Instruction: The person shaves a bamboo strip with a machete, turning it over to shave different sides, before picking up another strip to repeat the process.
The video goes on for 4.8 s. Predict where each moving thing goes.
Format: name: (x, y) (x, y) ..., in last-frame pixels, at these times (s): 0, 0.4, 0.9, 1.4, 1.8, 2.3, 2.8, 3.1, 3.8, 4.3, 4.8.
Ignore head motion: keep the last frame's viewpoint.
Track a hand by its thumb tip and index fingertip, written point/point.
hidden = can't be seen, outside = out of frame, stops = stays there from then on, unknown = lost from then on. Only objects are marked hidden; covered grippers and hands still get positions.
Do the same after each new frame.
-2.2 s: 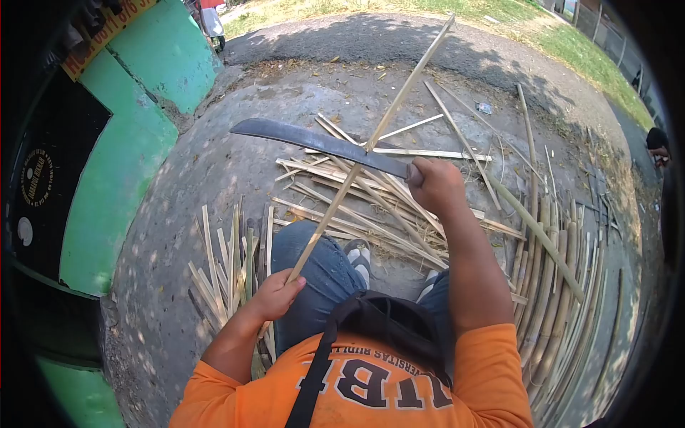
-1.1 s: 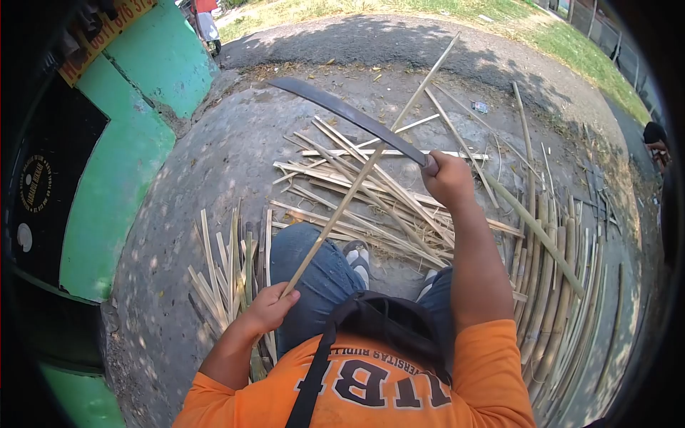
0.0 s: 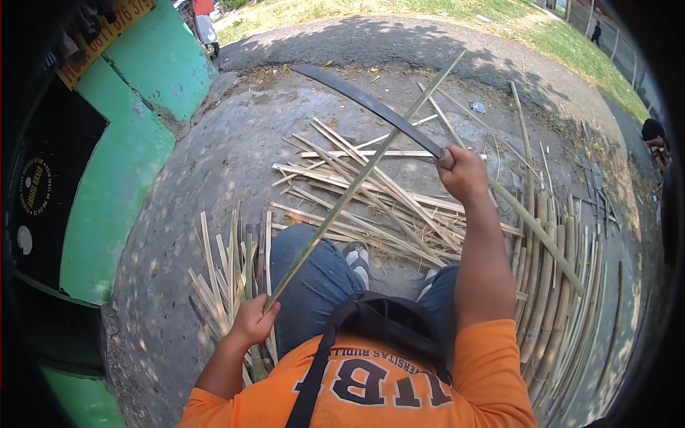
machete with a wooden handle: (377, 107) (328, 153) (305, 197) (301, 172) (312, 150) (313, 151) (312, 172) (311, 174) (298, 166) (303, 163) (306, 160)
long flat bamboo strip: (361, 178) (361, 172) (356, 154) (348, 152) (350, 152) (353, 158) (359, 167) (358, 169) (342, 164) (346, 167) (346, 169)
left hand: (279, 304)/(271, 311) (285, 302)/(277, 307) (290, 283)/(278, 293) (291, 284)/(281, 294) (292, 285)/(281, 295) (295, 296)/(293, 308) (301, 304)/(296, 313) (300, 306)/(295, 315) (299, 293)/(289, 307) stops
right hand: (441, 158)/(446, 159) (416, 173)/(418, 171) (397, 196)/(401, 192) (399, 182)/(403, 181) (405, 179)/(408, 175) (405, 177)/(409, 175) (410, 183)/(410, 176) (408, 181)/(408, 176) (391, 184)/(396, 184) (395, 178)/(401, 181) (397, 179)/(402, 179)

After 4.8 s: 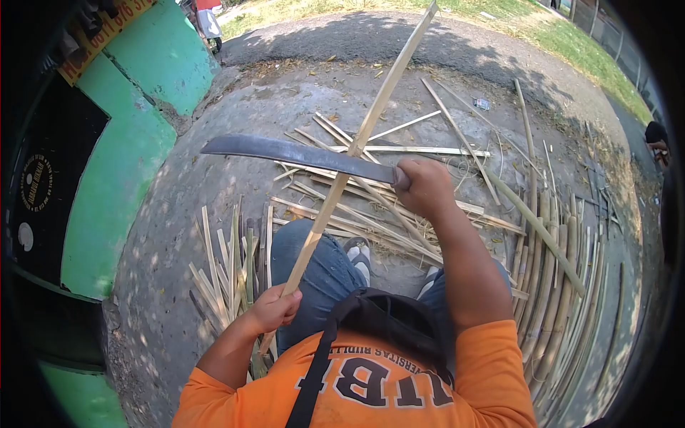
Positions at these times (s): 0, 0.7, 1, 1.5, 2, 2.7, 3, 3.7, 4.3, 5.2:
machete with a wooden handle: (307, 155) (304, 179) (424, 75) (515, 98) (514, 126) (495, 124) (488, 123) (469, 131) (475, 134) (274, 204)
long flat bamboo strip: (348, 164) (365, 174) (359, 171) (410, 186) (413, 191) (404, 172) (399, 171) (396, 187) (404, 181) (335, 139)
left hand: (298, 292)/(292, 303) (302, 296)/(296, 306) (295, 304)/(288, 311) (306, 314)/(298, 321) (302, 322)/(301, 320) (287, 330)/(284, 327) (291, 325)/(284, 324) (296, 348)/(283, 342) (292, 323)/(282, 314) (293, 263)/(290, 269)
right hand: (399, 175)/(404, 175) (400, 177)/(406, 174) (440, 147)/(450, 152) (471, 127)/(470, 138) (474, 129)/(476, 143) (449, 140)/(451, 155) (440, 141)/(443, 156) (445, 140)/(424, 140) (456, 139)/(430, 136) (362, 221)/(364, 210)

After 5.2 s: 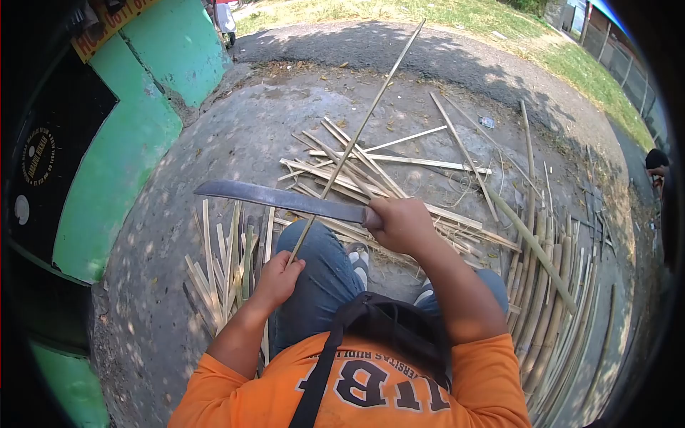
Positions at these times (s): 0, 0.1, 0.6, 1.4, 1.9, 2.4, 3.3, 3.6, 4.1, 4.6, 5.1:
machete with a wooden handle: (289, 200) (287, 211) (296, 189) (291, 206) (294, 206) (300, 206) (316, 160) (324, 157) (331, 150) (333, 144) (315, 183)
long flat bamboo strip: (352, 143) (357, 151) (352, 149) (352, 156) (356, 154) (384, 156) (365, 143) (369, 147) (371, 147) (374, 144) (379, 145)
left hand: (300, 260)/(296, 267) (305, 262)/(299, 269) (312, 266)/(294, 274) (312, 268)/(295, 274) (314, 268)/(296, 274) (317, 253)/(295, 260) (307, 244)/(295, 258) stops
right hand: (373, 224)/(377, 213) (367, 230)/(370, 221) (376, 212)/(379, 210) (372, 215)/(377, 214) (377, 213)/(380, 211) (385, 213)/(388, 210) (390, 197)/(394, 198) (399, 192)/(403, 190) (403, 189)/(407, 188) (407, 185)/(408, 185) (399, 193)/(404, 195)

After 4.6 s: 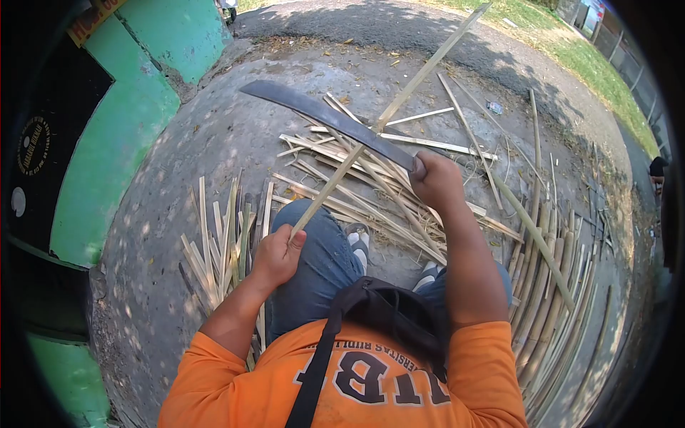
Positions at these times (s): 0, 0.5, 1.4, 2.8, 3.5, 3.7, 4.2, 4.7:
machete with a wooden handle: (337, 120) (316, 161) (358, 105) (310, 170) (295, 200) (299, 184) (310, 177) (295, 204)
long flat bamboo strip: (382, 121) (387, 122) (390, 116) (399, 115) (380, 115) (375, 111) (381, 109) (390, 116)
right hand: (415, 168)/(417, 167) (407, 175)/(412, 177) (423, 165)/(429, 163) (408, 182)/(411, 178) (391, 192)/(394, 188) (396, 186)/(399, 184) (403, 176)/(409, 177) (391, 192)/(394, 189)

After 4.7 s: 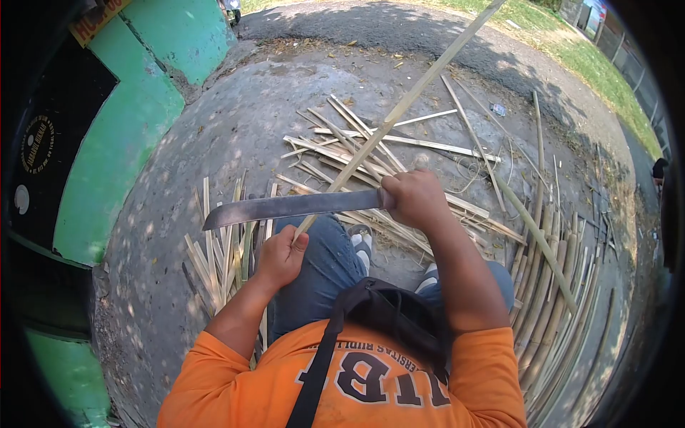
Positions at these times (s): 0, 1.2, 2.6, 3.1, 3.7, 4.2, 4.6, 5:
machete with a wooden handle: (298, 204) (304, 188) (313, 182) (331, 149) (352, 115) (338, 143) (330, 149) (356, 106)
long flat bamboo strip: (392, 118) (382, 122) (394, 133) (401, 134) (395, 122) (390, 127) (393, 124) (387, 117)
right hand: (393, 194)/(395, 190) (399, 197)/(401, 194) (405, 184)/(408, 183) (419, 175)/(423, 174) (415, 171)/(427, 173) (421, 180)/(422, 179) (421, 177)/(423, 173) (415, 164)/(427, 167)

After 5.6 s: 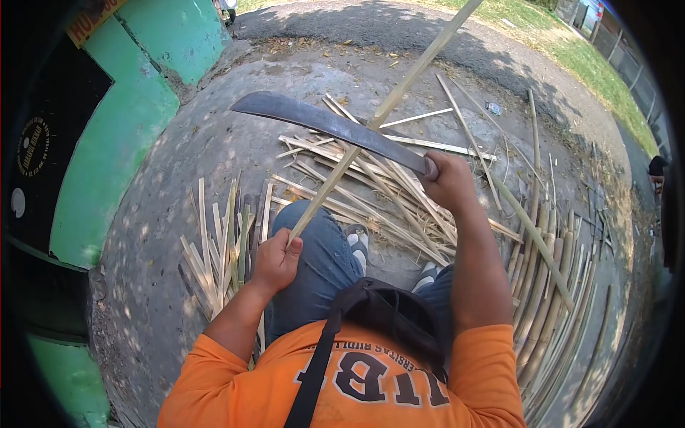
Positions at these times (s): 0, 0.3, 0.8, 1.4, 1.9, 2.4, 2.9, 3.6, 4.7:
machete with a wooden handle: (338, 126) (318, 148) (308, 155) (296, 191) (292, 190) (281, 201) (281, 201) (288, 191) (295, 186)
long flat bamboo strip: (378, 119) (379, 119) (400, 116) (386, 119) (383, 126) (377, 128) (370, 141) (367, 139) (387, 134)
left hand: (301, 239)/(292, 247) (301, 239)/(292, 247) (308, 241)/(296, 249) (322, 243)/(304, 246) (328, 242)/(304, 243) (331, 242)/(309, 240) (319, 242)/(309, 238) stops
right hand: (425, 172)/(429, 168) (414, 179)/(417, 173) (411, 182)/(414, 176) (401, 194)/(402, 191) (388, 197)/(392, 193) (374, 208)/(379, 202) (374, 208)/(379, 204) (376, 202)/(380, 201) (386, 195)/(391, 197)

